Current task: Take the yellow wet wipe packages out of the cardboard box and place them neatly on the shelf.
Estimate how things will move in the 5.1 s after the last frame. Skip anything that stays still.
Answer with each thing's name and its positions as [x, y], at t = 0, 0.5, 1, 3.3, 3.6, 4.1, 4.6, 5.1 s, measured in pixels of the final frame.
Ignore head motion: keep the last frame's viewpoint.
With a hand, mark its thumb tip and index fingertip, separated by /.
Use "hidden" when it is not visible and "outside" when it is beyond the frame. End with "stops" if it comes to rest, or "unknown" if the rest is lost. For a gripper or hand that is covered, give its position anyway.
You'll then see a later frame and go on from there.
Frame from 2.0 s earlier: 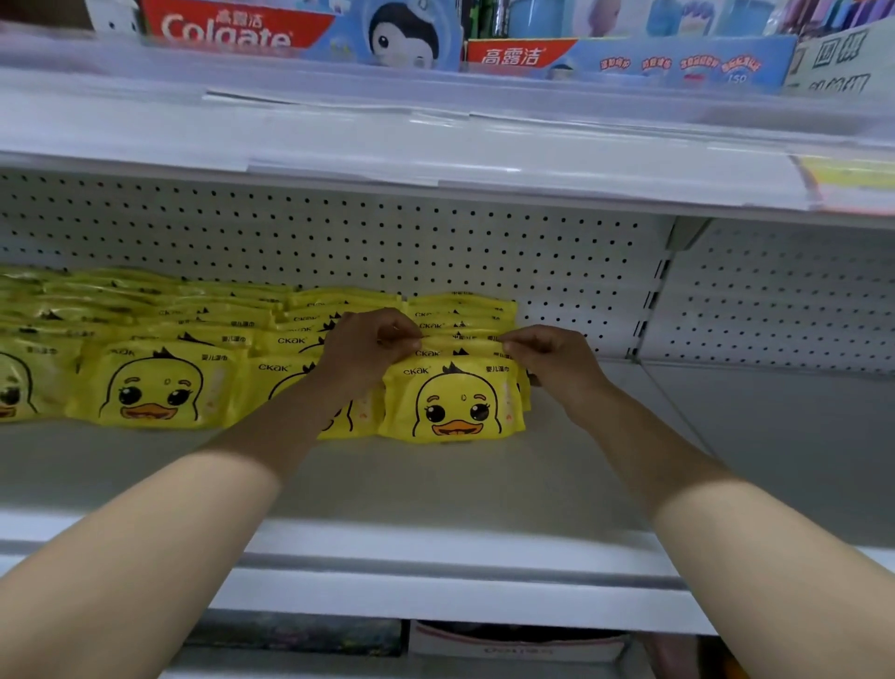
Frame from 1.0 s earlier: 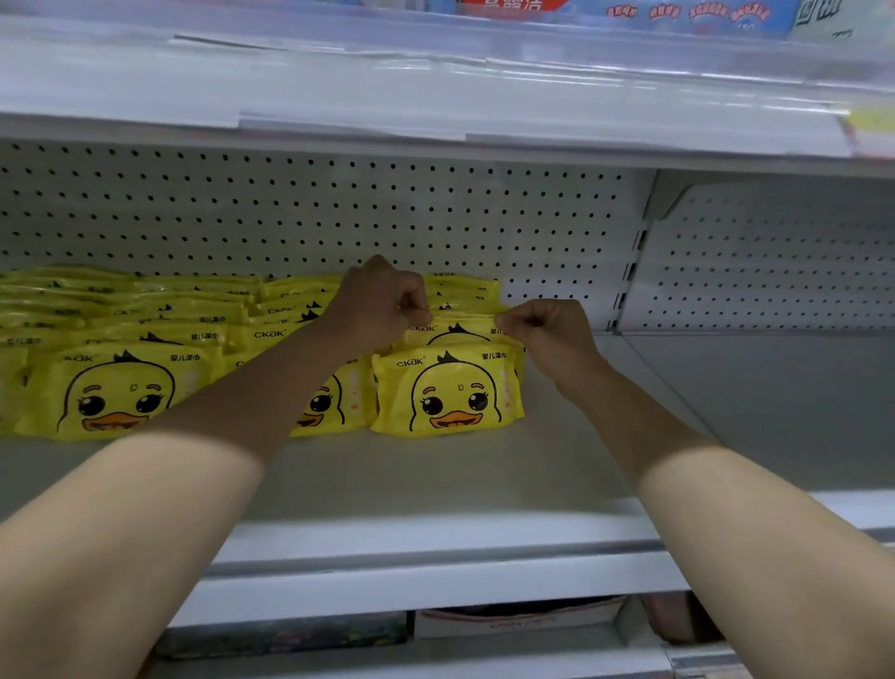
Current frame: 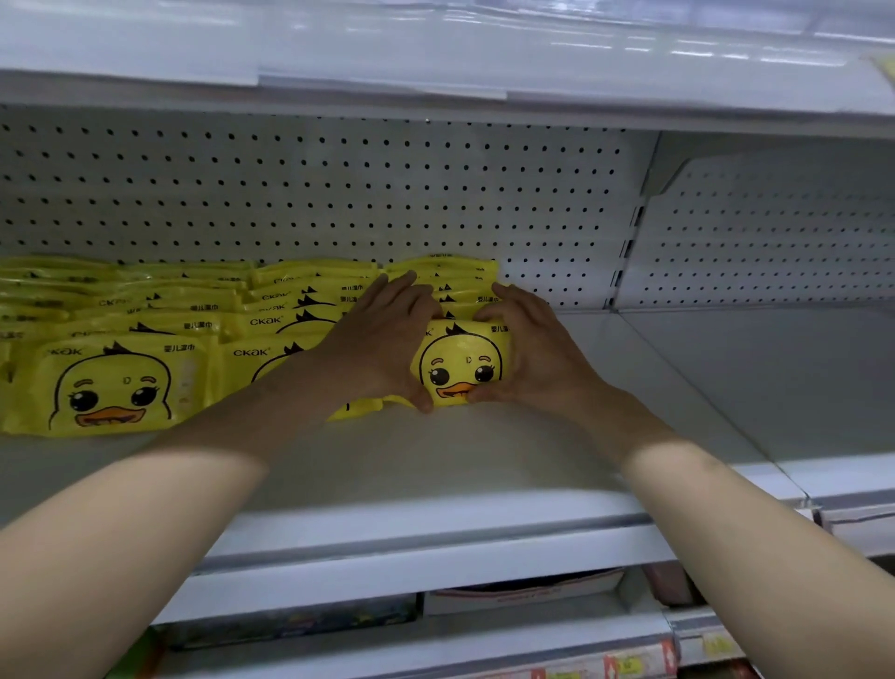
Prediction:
left hand: [432, 413]/[438, 307] [428, 417]/[418, 296] outside/[209, 598] outside outside outside outside outside
right hand: [467, 402]/[477, 316] [475, 399]/[493, 301] outside/[353, 546] outside outside outside outside outside

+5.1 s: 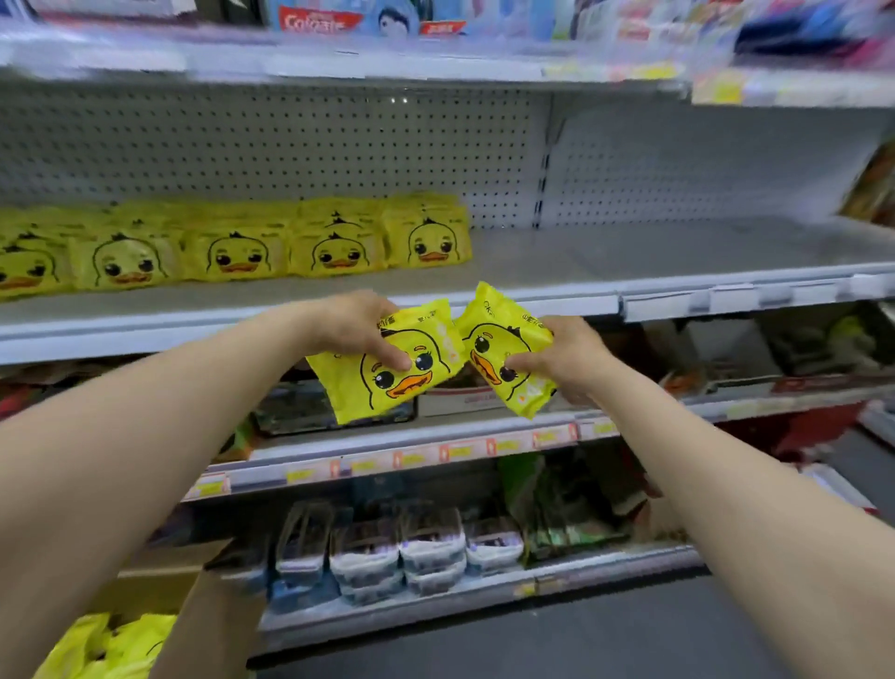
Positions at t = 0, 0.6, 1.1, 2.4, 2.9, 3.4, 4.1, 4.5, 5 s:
yellow duck wet wipe pack: [390, 361] [520, 210] [539, 209] [505, 217] [440, 233] [478, 220] [540, 192] [508, 198] [506, 200]
yellow duck wet wipe pack: [505, 350] [584, 255] [574, 236] [574, 236] [574, 236] [574, 236] [569, 257] [562, 254] [550, 240]
left hand: [417, 364]/[404, 344] [525, 228]/[520, 210] [536, 232]/[535, 211] [464, 209]/[457, 212] [412, 226]/[406, 228] [469, 240]/[462, 220] [524, 199]/[517, 182] [500, 206]/[492, 192] [497, 213]/[492, 199]
right hand: [508, 363]/[525, 352] [584, 257]/[585, 234] [561, 207]/[560, 197] [513, 210]/[522, 207] [464, 226]/[466, 218] [499, 212]/[503, 203] [572, 250]/[571, 244] [549, 249]/[550, 250] [537, 240]/[541, 225]

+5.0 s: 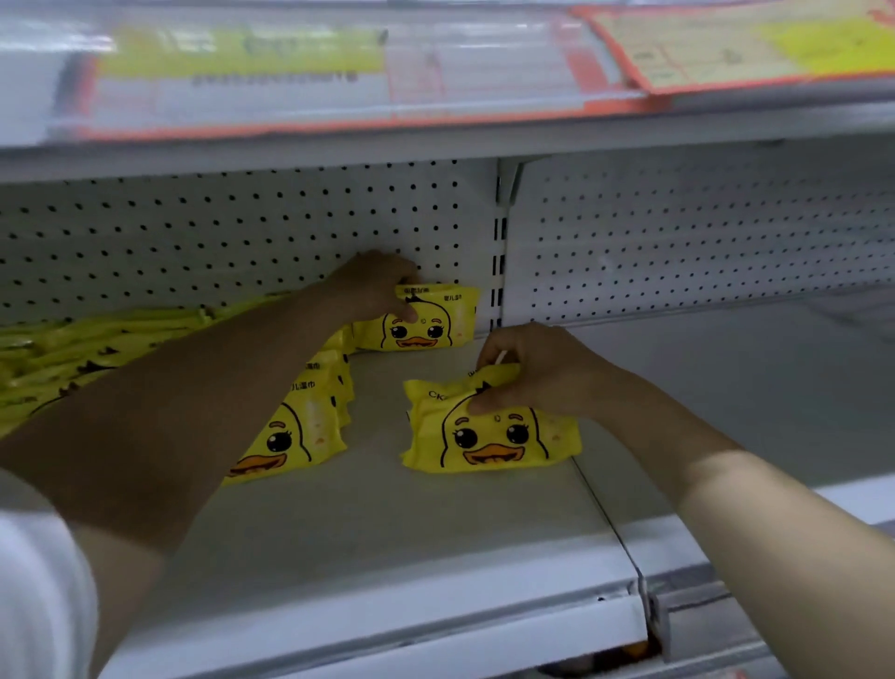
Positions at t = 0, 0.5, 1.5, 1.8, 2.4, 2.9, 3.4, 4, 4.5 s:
yellow duck wet wipe pack: [415, 318] [442, 330] [442, 330] [442, 330] [442, 330] [442, 330] [442, 330] hidden hidden
yellow duck wet wipe pack: [491, 423] [498, 409] [501, 422] [500, 425] [491, 435] [502, 438] [508, 424] [414, 330] [414, 334]
left hand: [418, 322]/[406, 299] [471, 292]/[452, 286] [447, 392]/[443, 378] [439, 379]/[437, 378] [449, 391]/[448, 384] [446, 389]/[449, 385] [482, 427]/[463, 381] [413, 342]/[401, 300] [403, 335]/[397, 292]
right hand: [469, 412]/[479, 374] [482, 397]/[485, 352] [534, 388]/[537, 374] [539, 378]/[544, 378] [528, 394]/[523, 386] [526, 378]/[527, 383] [523, 371]/[525, 362] [436, 346]/[451, 284] [436, 341]/[467, 285]

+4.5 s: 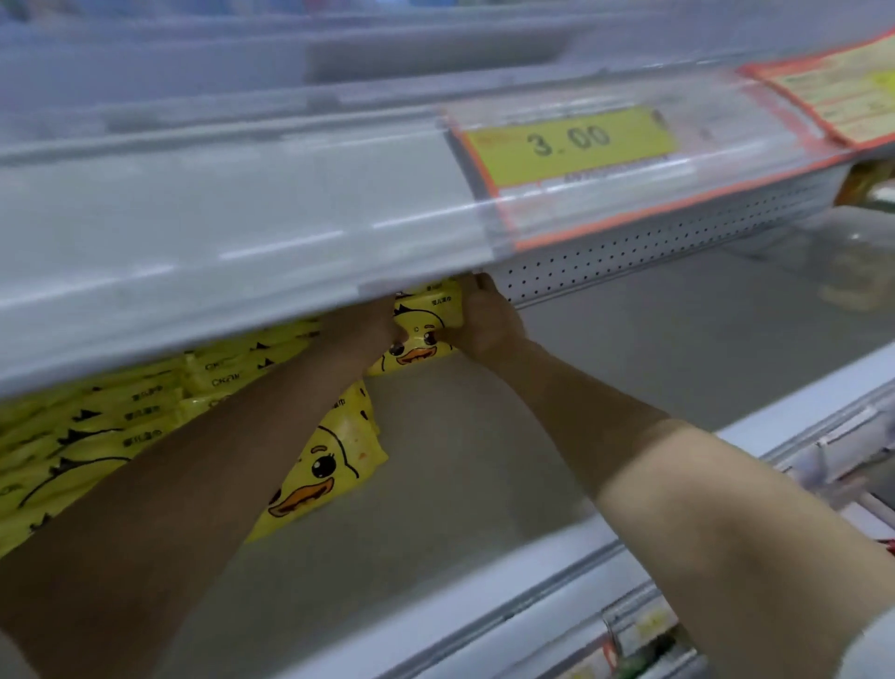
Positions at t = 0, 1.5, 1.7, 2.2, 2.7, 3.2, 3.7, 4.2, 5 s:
yellow duck wet wipe pack: [418, 333] [421, 287] stops
yellow duck wet wipe pack: hidden hidden hidden outside outside outside hidden hidden [445, 450]
yellow duck wet wipe pack: hidden hidden hidden outside outside outside outside outside [570, 346]

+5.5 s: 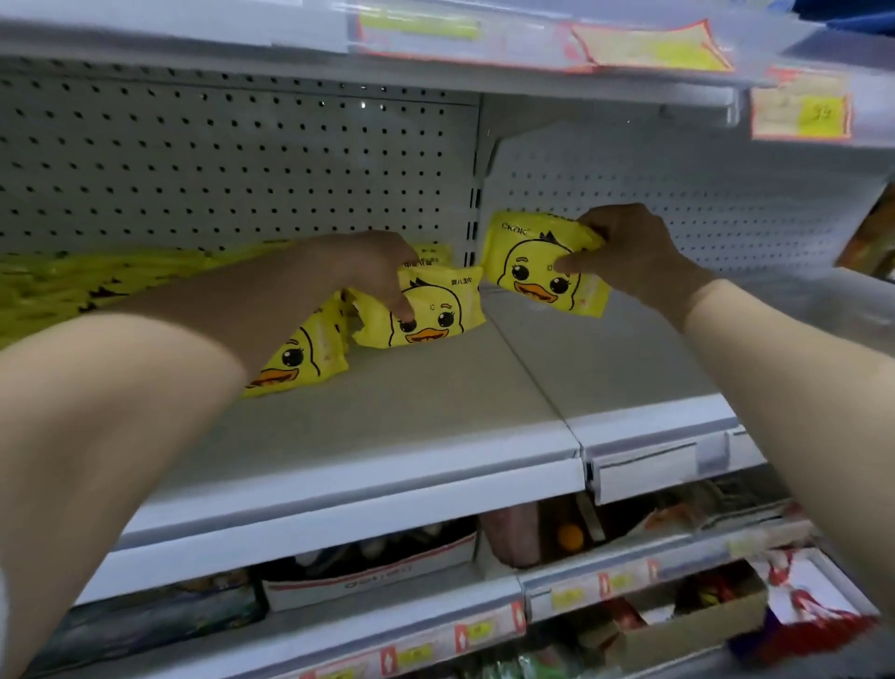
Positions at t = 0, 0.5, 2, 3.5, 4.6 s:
yellow duck wet wipe pack: [418, 308] [418, 293] [438, 303] [402, 291] [378, 271]
yellow duck wet wipe pack: [547, 263] [491, 346] [486, 349] [486, 349] [471, 315]
left hand: [406, 316]/[404, 276] [417, 311]/[410, 259] [410, 281]/[406, 275] [408, 295]/[402, 266] [448, 303]/[444, 290]
right hand: [556, 267]/[569, 244] [510, 345]/[500, 322] [482, 284]/[485, 282] [482, 270]/[486, 247] [508, 304]/[511, 293]

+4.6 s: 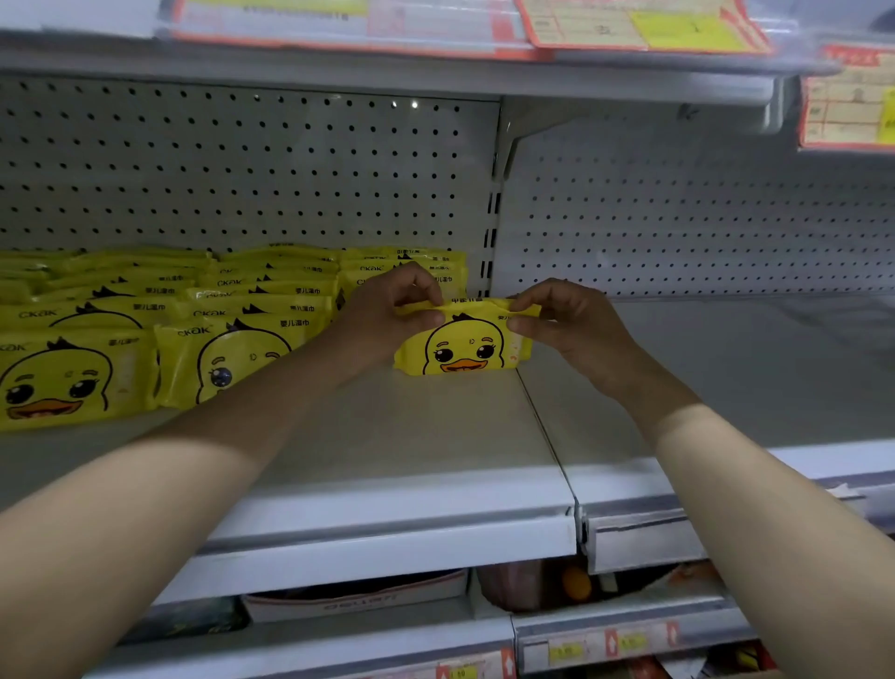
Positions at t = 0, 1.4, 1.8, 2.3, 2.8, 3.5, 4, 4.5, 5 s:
yellow duck wet wipe pack: [464, 339] [410, 315] [410, 312] [380, 328] [380, 328] hidden hidden hidden hidden
left hand: [443, 322]/[438, 308] [392, 329]/[404, 271] [390, 325]/[392, 255] [198, 449]/[169, 384] outside outside outside outside outside
right hand: [512, 326]/[516, 315] [423, 330]/[446, 261] [424, 328]/[460, 264] [266, 461]/[309, 366] outside outside outside outside outside

